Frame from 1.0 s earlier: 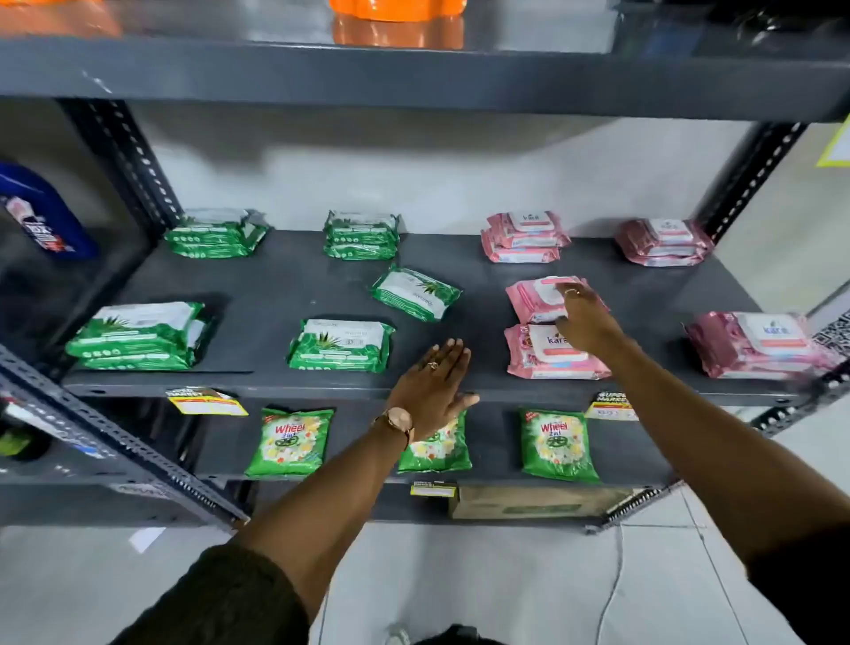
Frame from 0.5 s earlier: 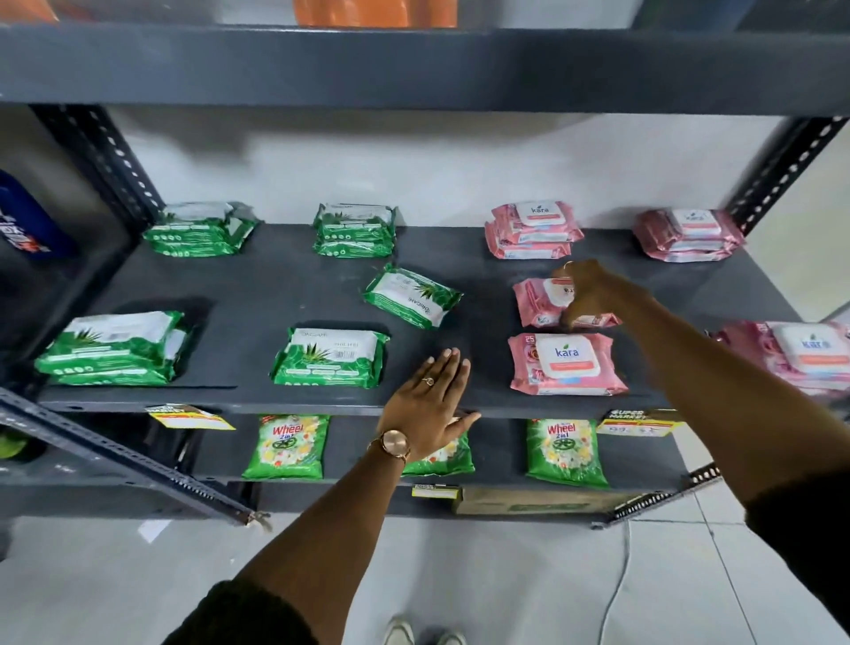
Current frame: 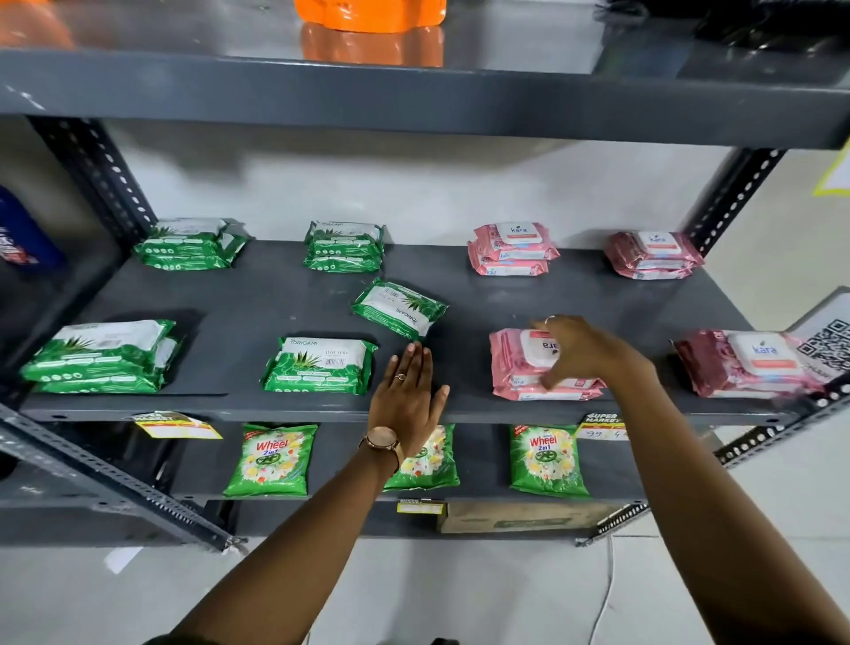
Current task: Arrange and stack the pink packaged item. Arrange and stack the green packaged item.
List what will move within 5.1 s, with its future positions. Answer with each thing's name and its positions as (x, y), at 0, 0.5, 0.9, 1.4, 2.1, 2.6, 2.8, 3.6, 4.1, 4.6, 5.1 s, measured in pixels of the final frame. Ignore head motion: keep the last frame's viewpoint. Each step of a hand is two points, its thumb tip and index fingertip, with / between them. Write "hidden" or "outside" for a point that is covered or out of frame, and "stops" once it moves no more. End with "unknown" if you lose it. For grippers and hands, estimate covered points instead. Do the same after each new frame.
pink Kara wipes pack: (542, 356) (558, 345) (549, 356) stops
green aloe wipes pack: (398, 309) (398, 309) (398, 309) (398, 309) (403, 311) (365, 309) (331, 343) (332, 357) (320, 352) stops
left hand: (441, 385)/(424, 349) (441, 384)/(426, 351) (437, 391)/(431, 361) (436, 392)/(430, 364) (380, 321)/(418, 274) (346, 327)/(359, 288) (324, 371)/(355, 316) (302, 380)/(318, 342) (319, 381)/(320, 345) (345, 360)/(326, 315) (345, 364)/(328, 323)
right hand: (543, 390)/(537, 331) (532, 327)/(576, 338) (567, 373)/(531, 318) (537, 383)/(546, 326) (410, 391)/(433, 353) (412, 392)/(432, 354) (413, 392)/(433, 355) (412, 394)/(434, 358) (412, 394)/(434, 357) (513, 344)/(542, 310) (522, 357)/(551, 324)

